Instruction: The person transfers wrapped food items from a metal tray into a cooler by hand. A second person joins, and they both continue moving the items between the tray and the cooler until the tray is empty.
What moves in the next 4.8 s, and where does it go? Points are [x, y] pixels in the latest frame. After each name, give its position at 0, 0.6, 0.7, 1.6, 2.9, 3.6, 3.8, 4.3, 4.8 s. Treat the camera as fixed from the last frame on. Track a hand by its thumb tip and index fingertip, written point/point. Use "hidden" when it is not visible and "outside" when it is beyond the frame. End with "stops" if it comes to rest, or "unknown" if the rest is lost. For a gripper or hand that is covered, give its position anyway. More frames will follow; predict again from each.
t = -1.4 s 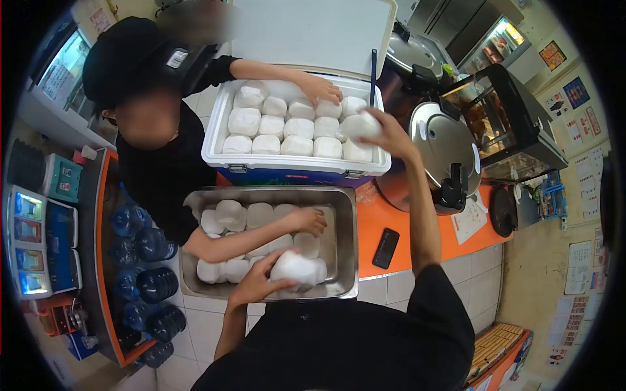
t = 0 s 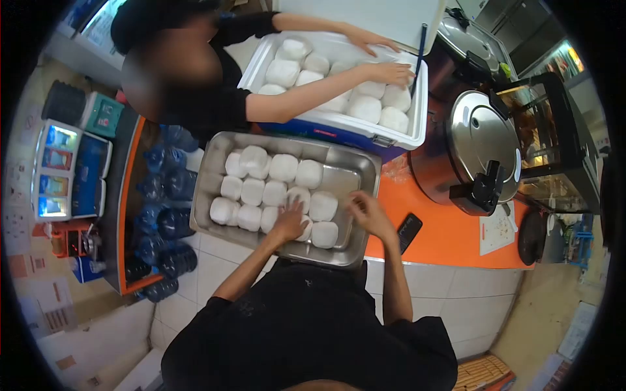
white wrapped food ball: [323, 205] [337, 199] [357, 165] [360, 49] hidden hidden hidden hidden hidden
white wrapped food ball: [272, 219] [272, 219] [272, 219] hidden [338, 81] [331, 82] [331, 82] hidden hidden
white wrapped food ball: [301, 229] [301, 229] [301, 229] [301, 229] [301, 229] [321, 224] [320, 209] [334, 85] [332, 102]
left hand: [309, 221]/[308, 199] [288, 234]/[283, 208] [285, 235]/[282, 209] [297, 161]/[295, 157] [293, 252]/[295, 247] [319, 238]/[323, 216] [305, 218]/[307, 197] [229, 220]/[232, 217] [242, 221]/[221, 196]
right hand: [351, 205]/[354, 194] [335, 203]/[344, 190] [354, 167]/[362, 147] [337, 70]/[341, 53] [340, 93]/[326, 76] [314, 241]/[325, 216] [322, 217]/[328, 193] [332, 93]/[337, 72] [336, 108]/[324, 99]

